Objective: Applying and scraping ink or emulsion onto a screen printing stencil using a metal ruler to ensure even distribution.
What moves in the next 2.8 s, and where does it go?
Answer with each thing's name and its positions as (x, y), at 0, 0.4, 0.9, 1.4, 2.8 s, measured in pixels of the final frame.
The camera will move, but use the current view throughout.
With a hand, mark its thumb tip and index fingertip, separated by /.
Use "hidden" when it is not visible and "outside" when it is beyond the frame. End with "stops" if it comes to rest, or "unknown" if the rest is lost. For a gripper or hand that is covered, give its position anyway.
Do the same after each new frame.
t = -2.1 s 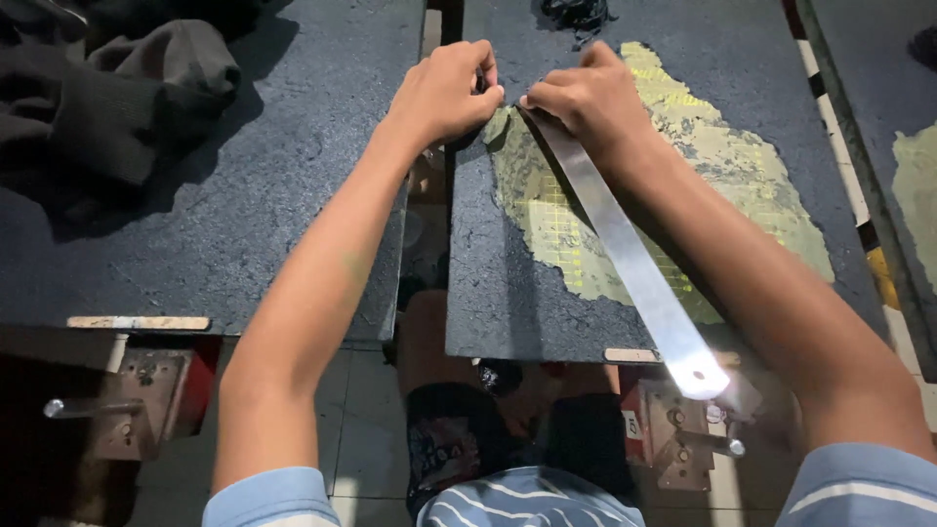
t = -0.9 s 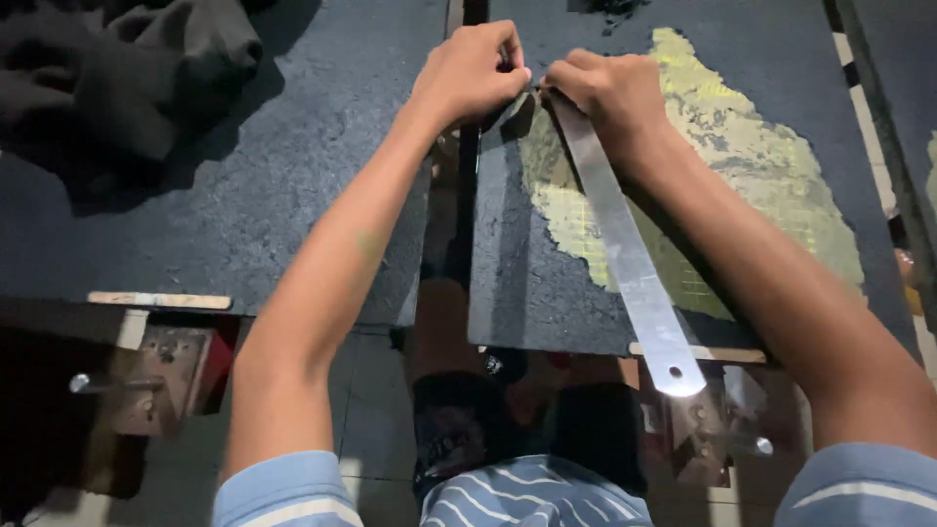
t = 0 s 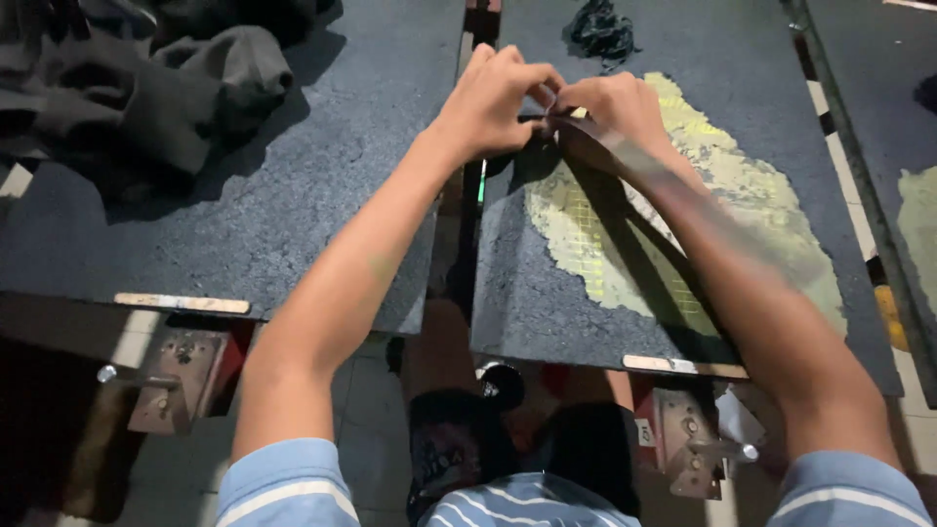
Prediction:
long steel ruler: (679, 198) (625, 102) (687, 96) (681, 161) (643, 141)
left hand: (538, 119)/(559, 99) (537, 111)/(553, 87) (564, 120)/(546, 127) (553, 119)/(543, 127) (553, 109)/(543, 121)
right hand: (551, 120)/(561, 116) (572, 123)/(569, 100) (585, 116)/(577, 124) (587, 129)/(572, 132) (583, 107)/(565, 115)

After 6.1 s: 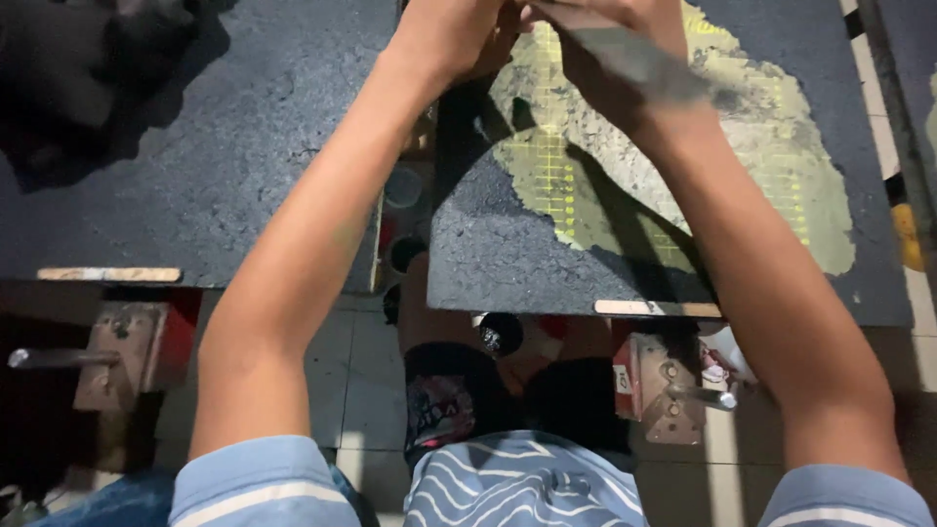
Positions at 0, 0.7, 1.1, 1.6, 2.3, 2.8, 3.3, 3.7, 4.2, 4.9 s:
long steel ruler: (630, 59) (649, 89) (636, 82) (745, 49) (670, 69) (644, 113) (632, 111) (576, 119) outside (771, 43)
left hand: (508, 28)/(513, 38) (496, 39)/(515, 35) (496, 24)/(513, 11) outside/(501, 16) (498, 40)/(488, 47) (492, 42)/(503, 46) (491, 44)/(493, 51) (509, 72)/(512, 64) outside (518, 22)/(508, 25)
right hand: (542, 12)/(519, 11) (542, 21)/(523, 26) (545, 21)/(524, 28) outside/(538, 3) (540, 40)/(525, 43) (543, 65)/(529, 61) (543, 70)/(525, 70) (521, 76)/(504, 59) outside (650, 31)/(640, 11)

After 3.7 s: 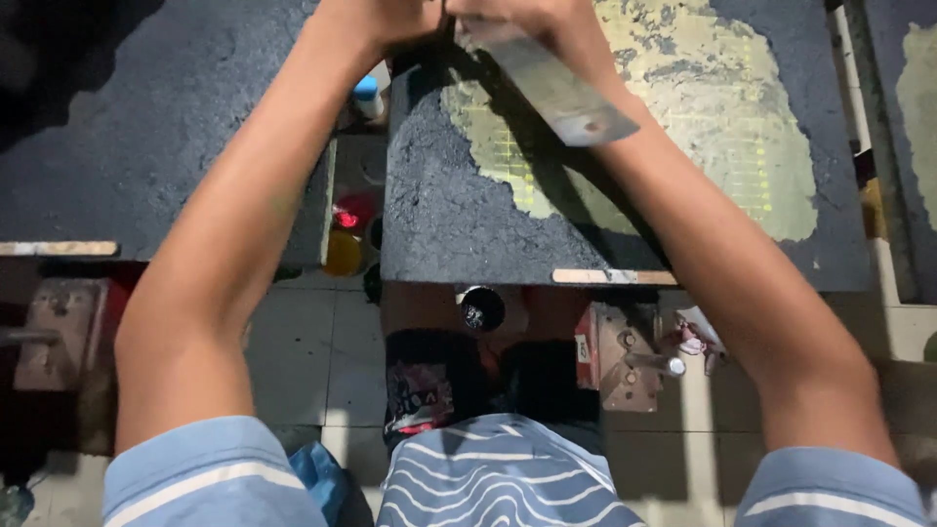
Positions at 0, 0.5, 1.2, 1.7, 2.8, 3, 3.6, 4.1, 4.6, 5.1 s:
long steel ruler: (542, 81) outside outside (765, 32) (625, 33) outside (700, 8) (683, 6) outside (690, 16)
left hand: (474, 30)/(476, 21) outside outside outside outside outside outside outside outside outside
right hand: (477, 31)/(456, 11) outside outside (671, 9)/outside outside outside (493, 11)/outside outside (503, 5)/outside (483, 0)/outside

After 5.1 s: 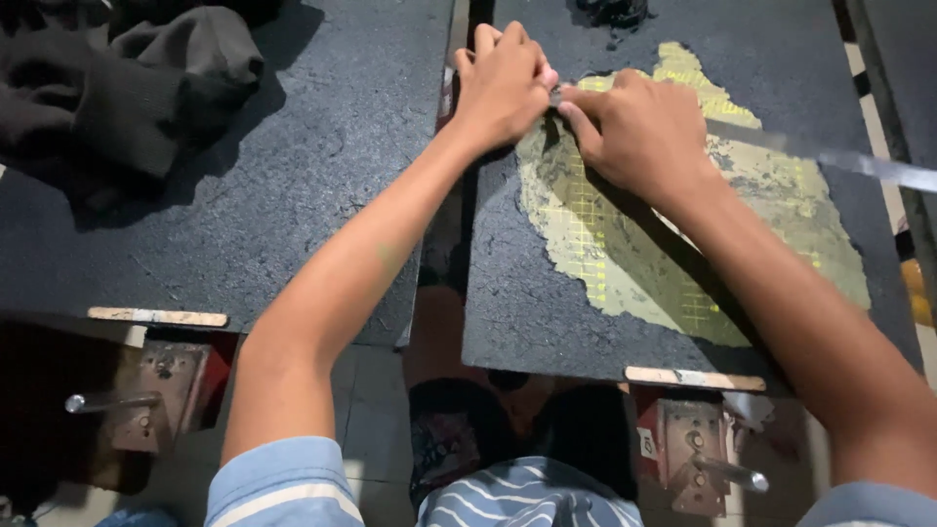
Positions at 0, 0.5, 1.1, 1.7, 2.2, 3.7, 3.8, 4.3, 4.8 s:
long steel ruler: (754, 138) (767, 137) (761, 133) (821, 136) (797, 136) (861, 116) (874, 130) (825, 140) (908, 147)
left hand: (547, 71)/(537, 87) (544, 68)/(534, 83) (544, 63)/(530, 85) (576, 41)/(575, 41) (570, 75)/(572, 71) (560, 51)/(553, 65) (570, 46)/(560, 54) (578, 67)/(567, 75) (560, 53)/(559, 40)
right hand: (562, 109)/(565, 89) (577, 93)/(584, 83) (580, 89)/(594, 107) (671, 21)/(666, 4) (637, 51)/(643, 42) (692, 65)/(703, 67) (716, 47)/(727, 42) (621, 78)/(651, 79) outside/(845, 2)

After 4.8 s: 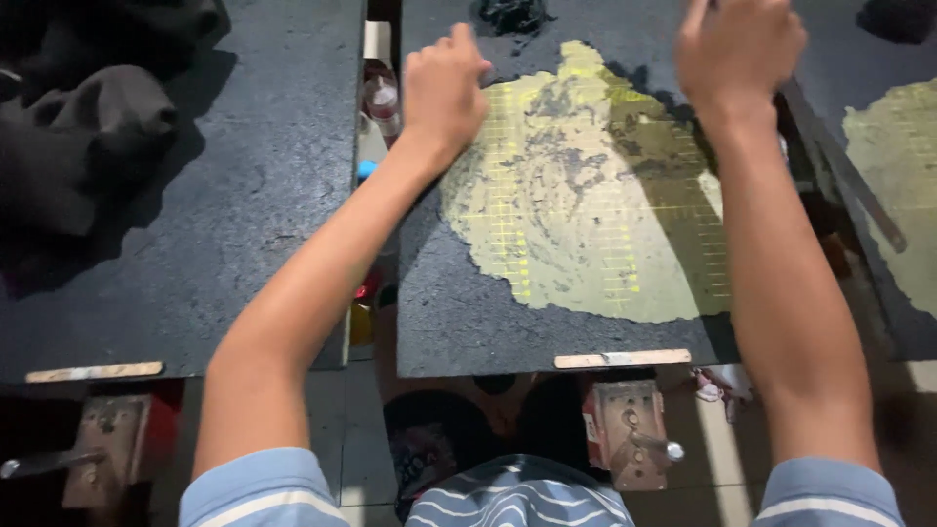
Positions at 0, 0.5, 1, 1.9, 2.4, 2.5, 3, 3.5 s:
left hand: (474, 66)/(469, 54) (465, 29)/(457, 45) (478, 29)/(481, 27) (440, 91)/(446, 79) (461, 92)/(439, 97) (458, 96)/(444, 95) (449, 87)/(438, 100) (456, 25)/(439, 42)
right hand: outside (714, 4)/outside (705, 12)/(725, 6) (702, 16)/(709, 36) (700, 16)/(710, 30) stops

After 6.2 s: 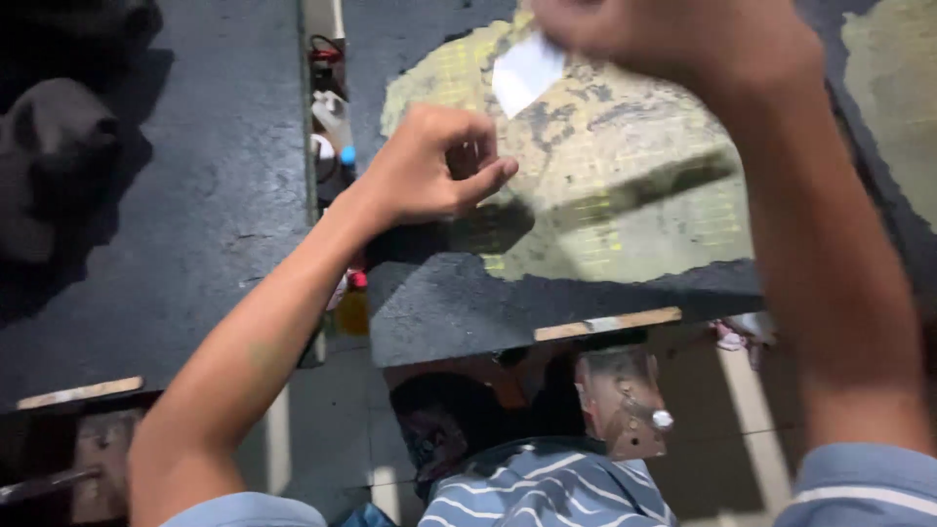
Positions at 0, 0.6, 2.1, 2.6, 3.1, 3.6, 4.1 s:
long steel ruler: (564, 37) (588, 138) (587, 146) (598, 156) (595, 140) (578, 156) (590, 156)
left hand: (519, 162)/(477, 172) (467, 198)/(459, 176) (461, 185)/(464, 176) (460, 186)/(465, 176) (467, 186)/(461, 176) (472, 183)/(464, 171) (478, 191)/(470, 167)
right hand: (537, 23)/(607, 45) (481, 184)/(533, 202) (488, 178)/(532, 220) (491, 194)/(530, 221) (483, 182)/(531, 217) (479, 192)/(522, 219) (491, 194)/(526, 220)

